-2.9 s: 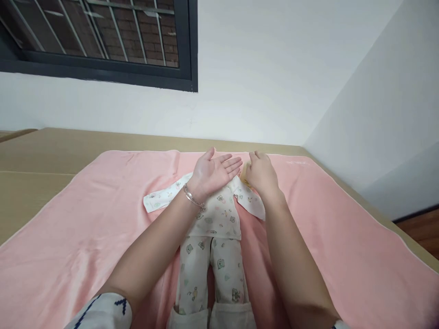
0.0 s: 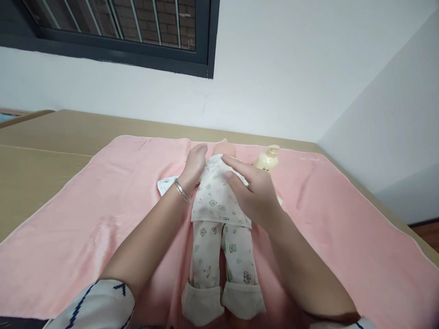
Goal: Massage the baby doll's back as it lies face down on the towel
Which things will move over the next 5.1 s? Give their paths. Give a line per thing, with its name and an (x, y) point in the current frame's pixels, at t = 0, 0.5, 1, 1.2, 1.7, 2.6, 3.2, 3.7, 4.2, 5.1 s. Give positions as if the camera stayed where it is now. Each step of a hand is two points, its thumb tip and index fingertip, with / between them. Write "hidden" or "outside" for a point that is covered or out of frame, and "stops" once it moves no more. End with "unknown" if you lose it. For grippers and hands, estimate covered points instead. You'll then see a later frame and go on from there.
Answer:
left hand: (205, 146)/(208, 144) (210, 163)/(215, 161) (216, 164)/(216, 168) (219, 172)/(218, 172) (222, 173)/(219, 174) (222, 168)/(217, 162) (219, 169)/(217, 172) (220, 170)/(219, 173) (220, 168)/(218, 167) (222, 176)/(221, 175)
right hand: (226, 171)/(217, 157) (223, 171)/(223, 161) (224, 170)/(226, 160) (226, 169)/(233, 160) (228, 168)/(229, 164) (228, 169)/(229, 160) (224, 175)/(225, 168) (226, 173)/(228, 169) (226, 169)/(232, 160) (226, 170)/(226, 162)

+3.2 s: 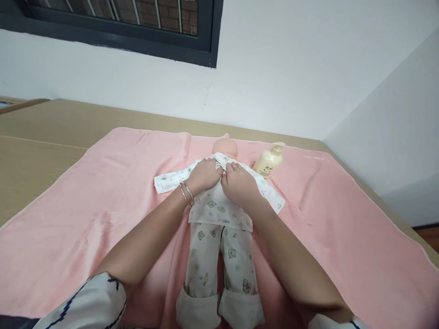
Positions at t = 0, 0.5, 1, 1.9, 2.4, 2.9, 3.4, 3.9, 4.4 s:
left hand: (219, 166)/(217, 170) (221, 167)/(219, 171) (221, 165)/(218, 164) (222, 174)/(221, 172) (219, 164)/(216, 166) (222, 166)/(218, 161) (219, 167)/(218, 170) (223, 167)/(223, 168) (221, 165)/(217, 159)
right hand: (225, 173)/(226, 166) (227, 171)/(229, 167) (227, 166)/(234, 157) (227, 167)/(227, 159) (230, 167)/(227, 165) (228, 166)/(234, 158) (227, 170)/(228, 166) (228, 165)/(230, 164) (229, 164)/(231, 161)

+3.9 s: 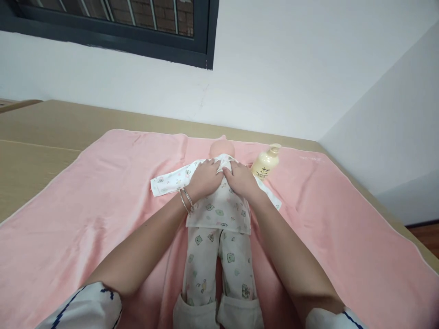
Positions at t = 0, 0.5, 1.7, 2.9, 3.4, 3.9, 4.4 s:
left hand: (220, 170)/(220, 170) (218, 167)/(214, 161) (218, 167)/(215, 166) (216, 166)/(215, 166) (216, 166)/(216, 162) stops
right hand: (225, 167)/(227, 165) (226, 166)/(228, 163) (226, 168)/(222, 165) (223, 171)/(220, 168) (226, 165)/(224, 155) (228, 164)/(227, 150) (230, 163)/(226, 148)

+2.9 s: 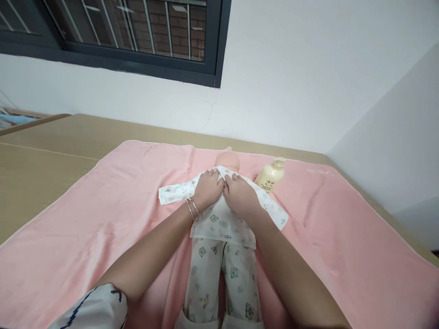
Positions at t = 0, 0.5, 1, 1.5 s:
right hand: (227, 183)/(225, 179) (231, 177)/(229, 167) (233, 176)/(232, 162) (235, 175)/(231, 160)

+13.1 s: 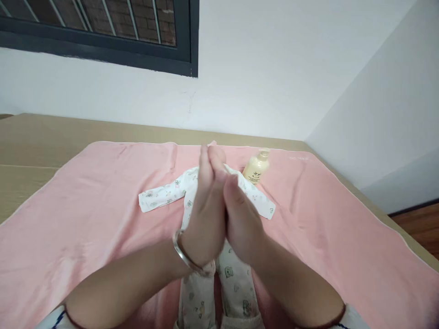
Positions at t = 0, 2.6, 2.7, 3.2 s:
baby doll in white patterned pajamas: (217, 239) (217, 239) (217, 239) (213, 228)
left hand: (222, 167)/(211, 143) (194, 152)/(207, 137) (186, 150)/(199, 145) (201, 172)/(206, 170)

